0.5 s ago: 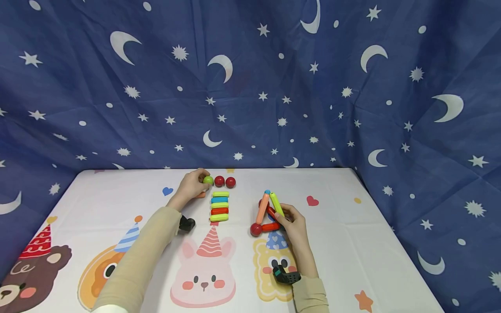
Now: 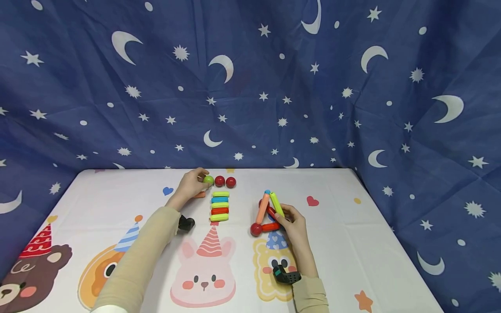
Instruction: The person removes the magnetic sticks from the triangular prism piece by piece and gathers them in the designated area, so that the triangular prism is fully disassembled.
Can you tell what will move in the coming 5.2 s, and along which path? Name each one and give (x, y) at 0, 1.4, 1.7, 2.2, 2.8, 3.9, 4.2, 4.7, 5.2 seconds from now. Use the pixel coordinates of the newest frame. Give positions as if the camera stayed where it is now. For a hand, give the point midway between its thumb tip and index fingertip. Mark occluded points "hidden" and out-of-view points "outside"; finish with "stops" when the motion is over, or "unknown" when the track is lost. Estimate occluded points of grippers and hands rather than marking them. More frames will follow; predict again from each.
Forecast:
long peach magnetic stick: (262, 209) (262, 209) (262, 209) (263, 209) (262, 209) (261, 209) (254, 201) (215, 193) (192, 198)
left hand: (208, 179) (239, 190) (250, 203) (260, 212) (262, 214) (260, 213) (252, 205) (213, 195) (189, 198)

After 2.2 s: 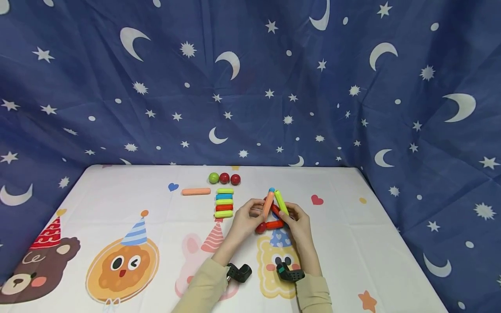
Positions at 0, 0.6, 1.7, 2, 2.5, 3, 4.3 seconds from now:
long peach magnetic stick: (267, 206) (267, 206) (265, 206) (258, 199) (220, 190) (197, 194) (195, 196)
left hand: (265, 209) (267, 211) (265, 210) (256, 203) (218, 191) (193, 194) (182, 196)

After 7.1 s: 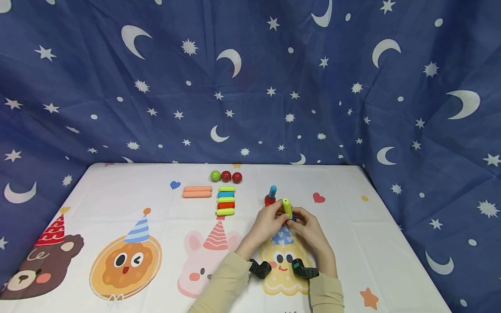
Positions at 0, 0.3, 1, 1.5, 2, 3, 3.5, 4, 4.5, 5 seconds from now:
long yellow-green magnetic stick: (287, 208) (287, 208) (284, 204) (262, 197) (226, 196) (199, 203) stops
left hand: (289, 212) (289, 212) (284, 208) (262, 201) (226, 197) (194, 203) (188, 201) (186, 199) (188, 196) (210, 185)

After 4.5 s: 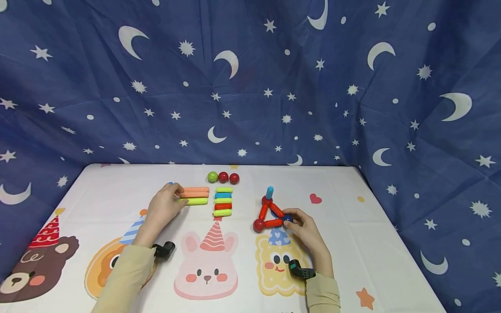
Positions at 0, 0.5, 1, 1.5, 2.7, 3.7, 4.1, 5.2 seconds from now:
short blue magnetic stick: (269, 192) (269, 192) (269, 192) (270, 191) (265, 188) (237, 206) (224, 215) (221, 218)
left hand: (184, 196) (207, 186) (251, 187) (271, 191) (268, 189) (237, 208) (224, 216) (216, 219)

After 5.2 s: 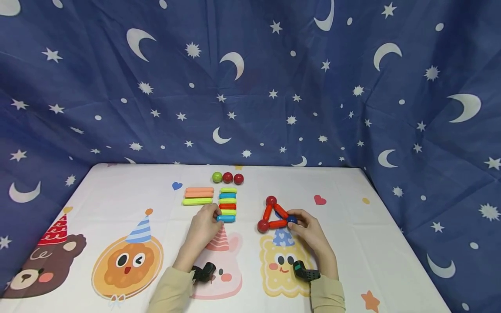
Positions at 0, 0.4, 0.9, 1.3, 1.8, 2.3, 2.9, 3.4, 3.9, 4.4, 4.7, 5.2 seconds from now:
red magnetic ball: (263, 226) (263, 226) (263, 226) (263, 226) (262, 225) (263, 225) (263, 225) (262, 227) (254, 222) (222, 193) (205, 180) (204, 175)
left hand: (221, 219) (220, 218) (235, 218) (255, 222) (264, 225) (264, 226) (264, 225) (263, 228) (255, 221) (222, 193) (206, 180) (204, 175)
right hand: (287, 218) (287, 218) (287, 216) (285, 211) (272, 220) (268, 226) (268, 225) (267, 226) (268, 225) (271, 224) stops

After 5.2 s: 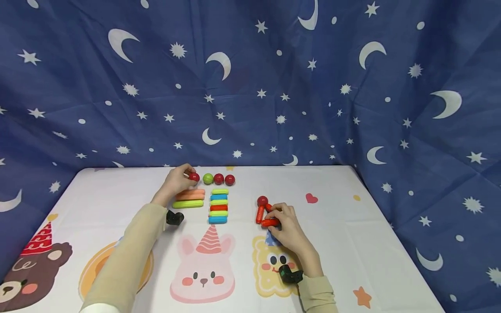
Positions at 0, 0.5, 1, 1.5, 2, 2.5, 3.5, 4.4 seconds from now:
left hand: (195, 177) (196, 178) (196, 177) (192, 172) (208, 181) (245, 206) (270, 226) (272, 225)
right hand: (267, 224) (269, 223) (272, 222) (275, 218) (278, 222) stops

